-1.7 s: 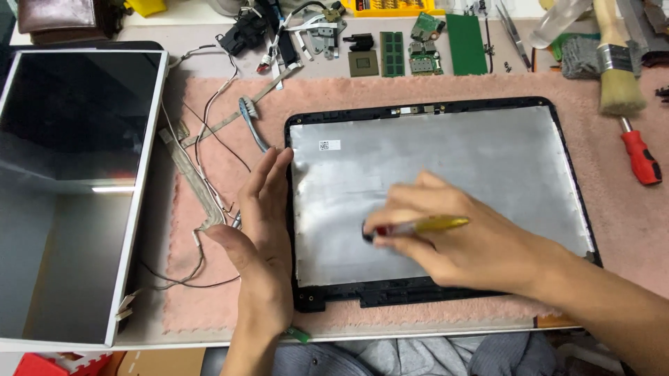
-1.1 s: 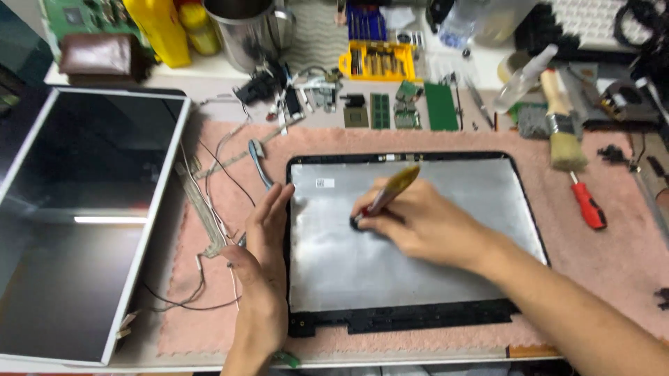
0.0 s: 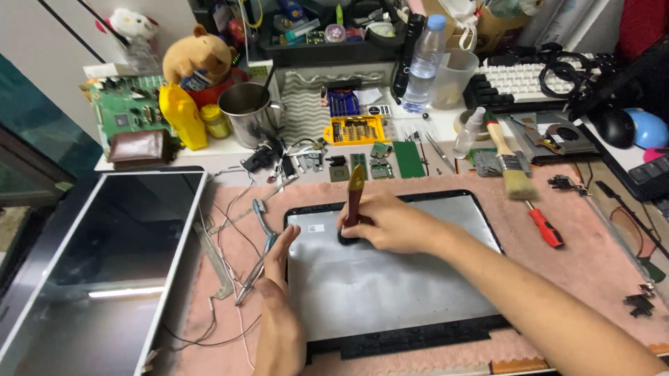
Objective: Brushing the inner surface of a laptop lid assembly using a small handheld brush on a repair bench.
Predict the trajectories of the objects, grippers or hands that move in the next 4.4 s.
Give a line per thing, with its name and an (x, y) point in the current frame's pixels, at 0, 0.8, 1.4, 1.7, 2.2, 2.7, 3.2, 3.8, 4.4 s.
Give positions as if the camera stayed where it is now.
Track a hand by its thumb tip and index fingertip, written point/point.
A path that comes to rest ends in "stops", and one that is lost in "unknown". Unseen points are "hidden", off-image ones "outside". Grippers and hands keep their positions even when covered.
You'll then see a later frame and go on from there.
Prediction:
small brush with red and yellow handle: (353, 204) (365, 192) (378, 200) (385, 200) (394, 242) (389, 244) (423, 286) (439, 294) (413, 261)
left hand: (262, 279)/(293, 230) (424, 345)/(391, 269) (420, 345)/(361, 256) (419, 347)/(357, 256) (418, 348)/(353, 255) (418, 350)/(352, 255) (420, 360)/(358, 253) (420, 357)/(360, 254) (414, 333)/(373, 259)
right hand: (343, 229)/(341, 233) (357, 216)/(358, 218) (366, 228)/(363, 232) (371, 233)/(368, 236) (380, 271)/(374, 269) (378, 277)/(376, 275) (398, 310)/(395, 310) (411, 312)/(402, 309) (390, 281)/(385, 280)

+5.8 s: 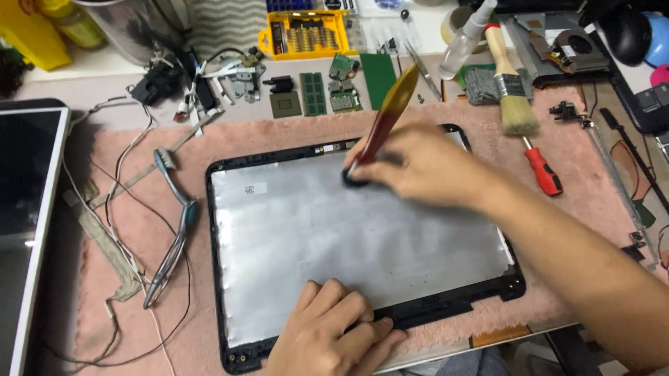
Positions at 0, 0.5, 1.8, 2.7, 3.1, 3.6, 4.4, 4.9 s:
small brush with red and yellow handle: (380, 125) (381, 148) (447, 281) (430, 245) (430, 205) (400, 161) (421, 120) (407, 125)
left hand: (407, 328)/(377, 335) (402, 327)/(371, 338) (407, 333)/(375, 333) (406, 330)/(381, 326) (409, 328)/(381, 328) (411, 326)/(383, 323) (408, 325)/(382, 324) (410, 322)/(382, 315)
right hand: (351, 171)/(343, 170) (357, 194)/(348, 193) (397, 295)/(382, 293) (395, 265)/(380, 265) (399, 233)/(386, 233) (379, 200)/(367, 197) (389, 167)/(379, 164) (393, 163)/(381, 161)

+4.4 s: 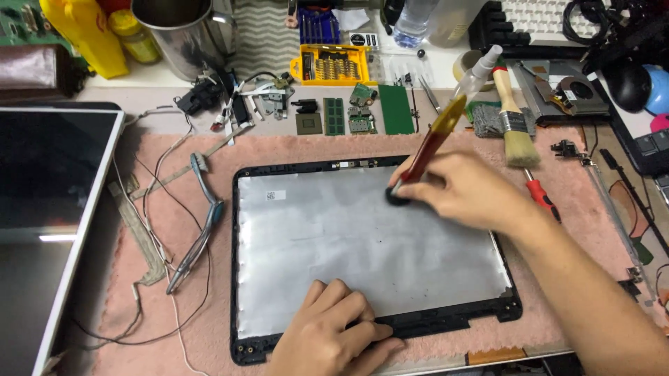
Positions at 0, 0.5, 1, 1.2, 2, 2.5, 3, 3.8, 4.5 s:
small brush with red and yellow handle: (428, 149) (415, 154) (432, 155) (429, 161) (434, 198) (442, 208) (451, 251) (487, 252) (464, 227)
left hand: (404, 340)/(379, 337) (406, 338)/(380, 329) (436, 331)/(379, 301) (451, 327)/(392, 293) (416, 271)/(388, 243) (417, 309)/(367, 250) (393, 303)/(336, 246) (350, 267)/(372, 250) (465, 326)/(416, 341)
right hand: (396, 189)/(387, 186) (400, 186)/(389, 184) (415, 191)/(404, 193) (411, 189)/(400, 189) (425, 222)/(412, 225) (422, 239)/(408, 237) (424, 277)/(411, 277) (443, 273)/(430, 266) (436, 243)/(421, 241)

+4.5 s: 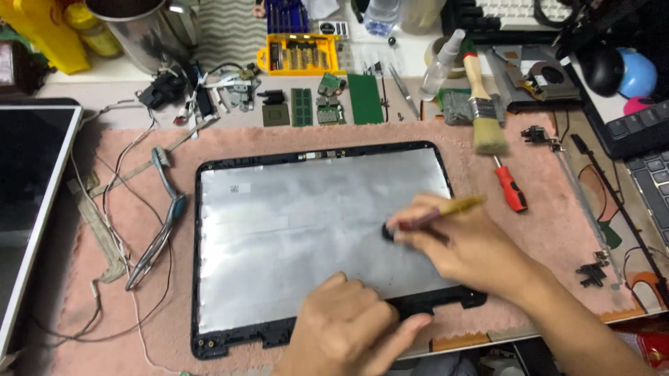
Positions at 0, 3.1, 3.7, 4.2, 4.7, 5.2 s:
small brush with red and yellow handle: (433, 216) (464, 214) (491, 261) (485, 263) (468, 153) (471, 142)
right hand: (405, 233)/(392, 232) (429, 237)/(413, 235) (452, 266)/(437, 271) (441, 258)/(426, 257) (431, 185)/(425, 184) (421, 167)/(413, 159)

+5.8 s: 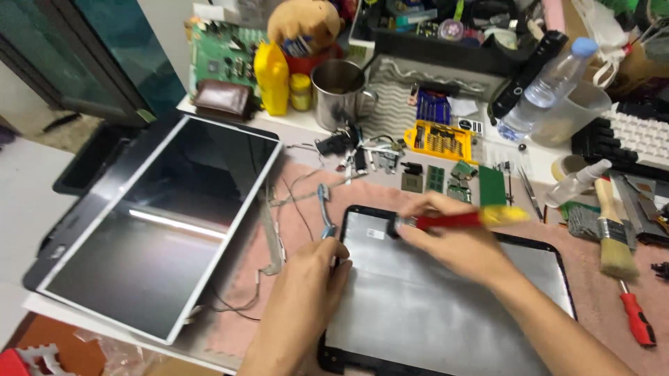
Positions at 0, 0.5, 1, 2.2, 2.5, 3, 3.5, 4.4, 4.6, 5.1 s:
small brush with red and yellow handle: (456, 220) (364, 184) (424, 199) (359, 204) (372, 209) (599, 251) (376, 222) (613, 273) (521, 255) (373, 251)
left hand: (346, 265)/(343, 266) (345, 267)/(345, 259) (350, 256)/(348, 246) (336, 268)/(341, 232) (333, 273)/(334, 230) (333, 270)/(333, 231) (325, 264)/(330, 227) stops
right hand: (402, 231)/(404, 223) (352, 212)/(354, 213) (409, 225)/(407, 223) (346, 222)/(352, 224) (371, 232)/(372, 231) (556, 272)/(552, 272) (357, 241)/(359, 248) (552, 289)/(552, 289) (458, 274)/(462, 270) (361, 267)/(363, 265)

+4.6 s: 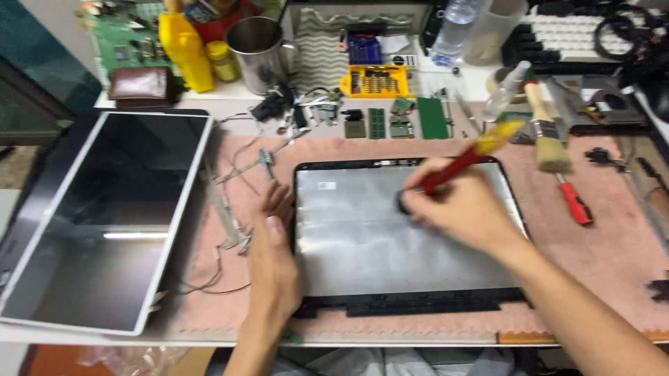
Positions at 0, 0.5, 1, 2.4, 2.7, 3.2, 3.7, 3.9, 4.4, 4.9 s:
small brush with red and yellow handle: (459, 165) (325, 196) (557, 188) (376, 201) (524, 197) (481, 175) (310, 218) (410, 213) (528, 194) (293, 236)
left hand: (271, 220)/(276, 184) (271, 219)/(277, 186) (279, 221)/(278, 186) (263, 224)/(273, 186) (266, 234)/(279, 196) (254, 221)/(268, 187) (252, 236)/(277, 195) (258, 236)/(281, 193) (248, 238)/(276, 196) (235, 239)/(269, 195)
right hand: (408, 198)/(411, 193) (317, 214)/(317, 211) (502, 211)/(505, 209) (366, 222)/(369, 229) (485, 221)/(479, 231) (422, 202)/(419, 198) (294, 229)/(305, 244) (388, 236)/(389, 249) (464, 220)/(460, 224) (279, 247)/(298, 260)

